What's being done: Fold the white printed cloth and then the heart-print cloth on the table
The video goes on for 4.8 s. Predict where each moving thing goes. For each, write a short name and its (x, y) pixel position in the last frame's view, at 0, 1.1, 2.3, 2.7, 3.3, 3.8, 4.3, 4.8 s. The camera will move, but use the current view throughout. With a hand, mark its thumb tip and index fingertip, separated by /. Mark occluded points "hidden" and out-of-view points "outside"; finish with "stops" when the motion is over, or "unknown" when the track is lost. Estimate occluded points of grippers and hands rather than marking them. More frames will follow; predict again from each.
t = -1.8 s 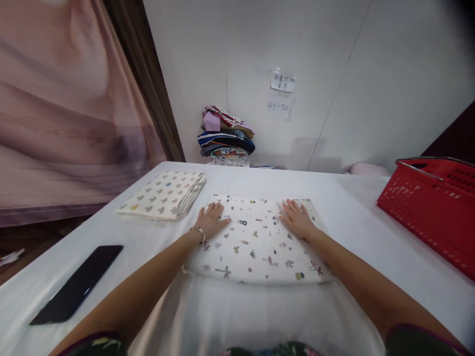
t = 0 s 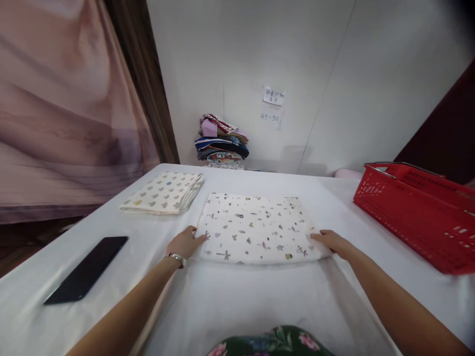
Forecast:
white printed cloth with small cartoon motifs: (258, 227) (251, 226) (260, 222) (239, 225) (228, 235) (229, 233) (232, 229) (234, 230)
left hand: (206, 234)/(197, 231) (318, 247)/(314, 233) (306, 234)/(304, 223) (237, 236)/(236, 230) (199, 249)/(202, 258) (192, 249)/(192, 249) (194, 242)/(192, 244) (216, 199)/(210, 201)
right hand: (312, 234)/(313, 233) (311, 222)/(309, 223) unknown

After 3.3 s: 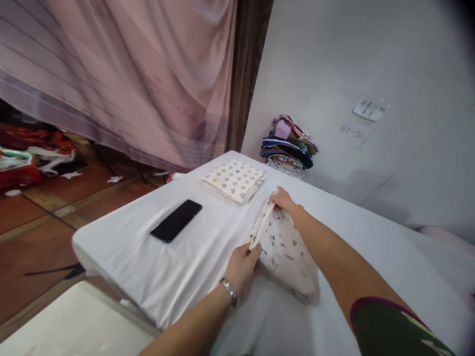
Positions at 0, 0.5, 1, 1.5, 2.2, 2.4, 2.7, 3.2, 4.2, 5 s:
white printed cloth with small cartoon motifs: (283, 245) (284, 244) (287, 241) (285, 241) (281, 239) (287, 234) (291, 231) (299, 231) (298, 237) (291, 229)
left hand: (260, 248)/(259, 258) (252, 243)/(249, 242) (255, 237)/(251, 238) (278, 202)/(271, 200) (271, 200)/(264, 202) (275, 199)/(269, 204) (277, 201)/(268, 200) (272, 236)/(263, 231) (269, 236)/(266, 232) (283, 196)/(275, 197)
right hand: (267, 197)/(278, 187) (283, 212)/(282, 201) (316, 221)/(318, 216) (315, 223)/(320, 219) (310, 217)/(319, 213) (317, 213)/(327, 206) (322, 221)/(328, 217) (325, 273)/(333, 254) (332, 288)/(322, 264) (299, 255)/(298, 239)

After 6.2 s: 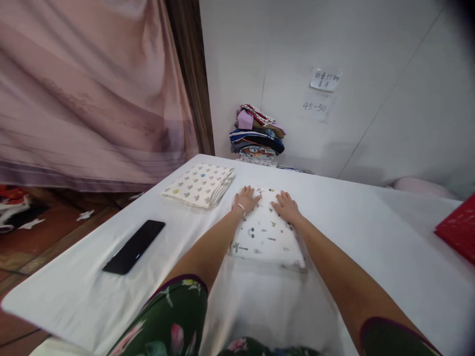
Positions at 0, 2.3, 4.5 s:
white printed cloth with small cartoon motifs: (266, 225) (287, 239) (262, 248)
right hand: (274, 203)/(278, 196) (275, 288)/(266, 261) (322, 240)/(320, 240)

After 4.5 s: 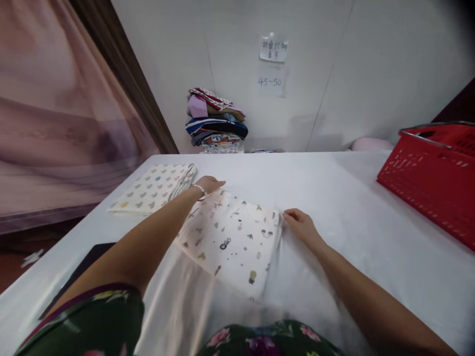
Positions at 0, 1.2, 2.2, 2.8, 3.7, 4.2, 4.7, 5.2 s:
white printed cloth with small cartoon motifs: (232, 238) (232, 242) (232, 242) (235, 241) (245, 222) (239, 225) (244, 222) (245, 222)
left hand: (225, 184)/(219, 189) (223, 193)/(218, 194) unknown
right hand: (284, 216)/(284, 215) (277, 220)/(277, 220) (277, 221)/(276, 217) (277, 222)/(275, 211) (282, 211)/(280, 209) (249, 216)/(251, 198) (252, 216)/(255, 201) (252, 187)/(256, 184)

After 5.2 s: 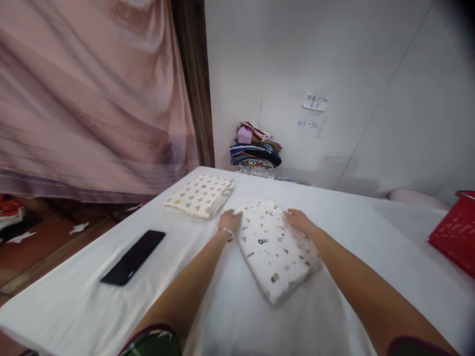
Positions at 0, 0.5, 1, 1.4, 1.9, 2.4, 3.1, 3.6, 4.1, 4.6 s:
white printed cloth with small cartoon motifs: (273, 245) (270, 248) (272, 249) (273, 245) (260, 241) (255, 251) (247, 247) (242, 245) stops
left hand: (241, 213)/(234, 211) (243, 212)/(238, 209) (238, 214)/(230, 210) (248, 242)/(238, 242) (232, 238)/(226, 228) (250, 247)/(246, 242) (278, 259)/(267, 255) (282, 232)/(272, 225) (276, 229)/(269, 222) (275, 227)/(270, 222)
right hand: (285, 212)/(288, 210) (274, 204)/(276, 207) (274, 207)/(282, 212) (295, 230)/(301, 237) (291, 258)/(286, 266) (272, 295)/(265, 292) (290, 250)/(288, 245) (281, 232)/(279, 228) (284, 228)/(282, 221) (284, 228)/(284, 217)

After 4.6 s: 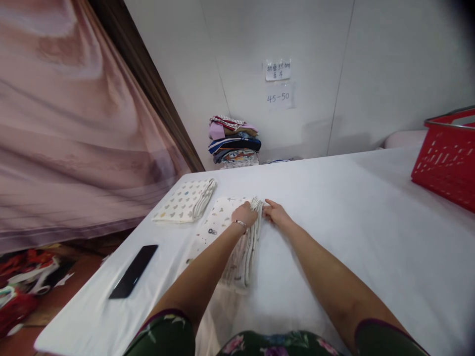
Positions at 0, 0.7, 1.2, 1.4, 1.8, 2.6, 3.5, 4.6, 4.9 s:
white printed cloth with small cartoon motifs: (224, 239) (224, 238) (224, 238) (224, 237) (226, 237) (229, 237) (252, 211) stops
left hand: (254, 212)/(250, 209) (252, 209)/(248, 205) (257, 212)/(253, 206) (257, 212)/(254, 207) (260, 214)/(255, 208) (195, 246)/(184, 245) (227, 192)/(224, 188) (224, 241)/(226, 231) (220, 236)/(224, 233)
right hand: (263, 211)/(265, 200) (264, 209)/(266, 199) (262, 204)/(265, 194) (260, 202)/(263, 194) (263, 203)/(265, 196) (253, 198)/(257, 195) (284, 205)/(285, 206) (293, 210)/(286, 206) (293, 212)/(287, 208)

